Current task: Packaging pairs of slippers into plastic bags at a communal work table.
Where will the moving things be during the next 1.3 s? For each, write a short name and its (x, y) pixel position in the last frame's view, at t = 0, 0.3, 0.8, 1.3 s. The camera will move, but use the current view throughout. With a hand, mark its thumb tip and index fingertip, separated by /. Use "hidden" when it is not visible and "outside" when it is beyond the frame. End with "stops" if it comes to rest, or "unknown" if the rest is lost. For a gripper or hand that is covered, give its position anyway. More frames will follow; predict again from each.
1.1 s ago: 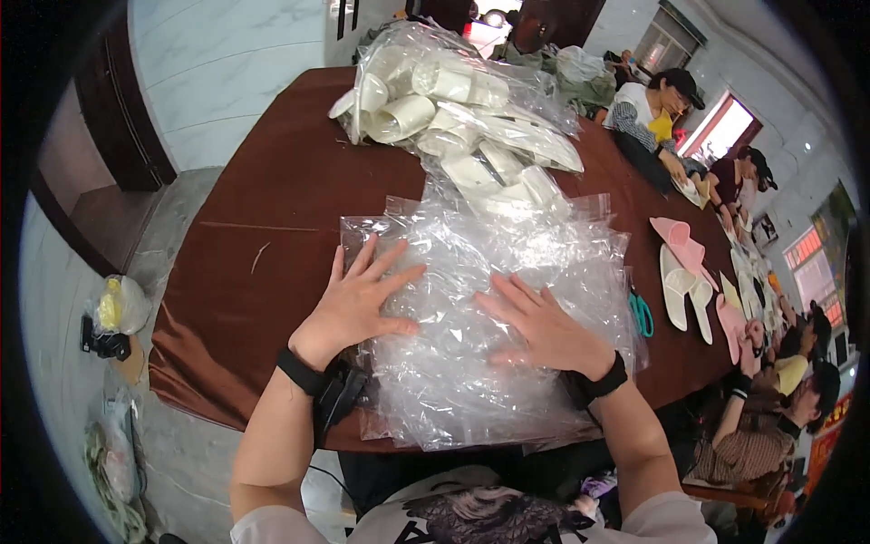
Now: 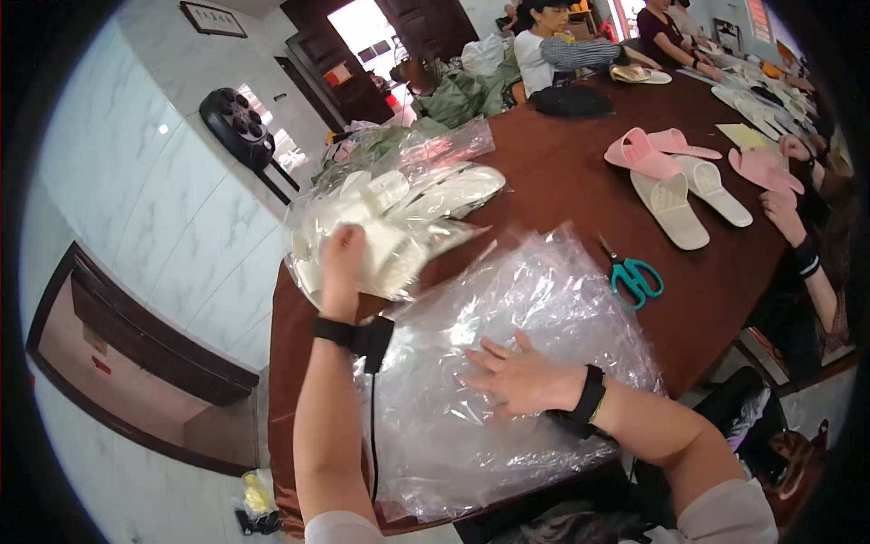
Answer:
pair of white slippers in a clear plastic bag: (387, 256) (364, 259) (486, 369) (493, 361)
left hand: (366, 240)/(367, 239) (273, 236)/(284, 225) (382, 392)/(367, 362) (465, 444)/(421, 387)
right hand: (495, 420)/(464, 379) (497, 416)/(463, 378) (500, 348)/(473, 342) (542, 366)/(523, 338)

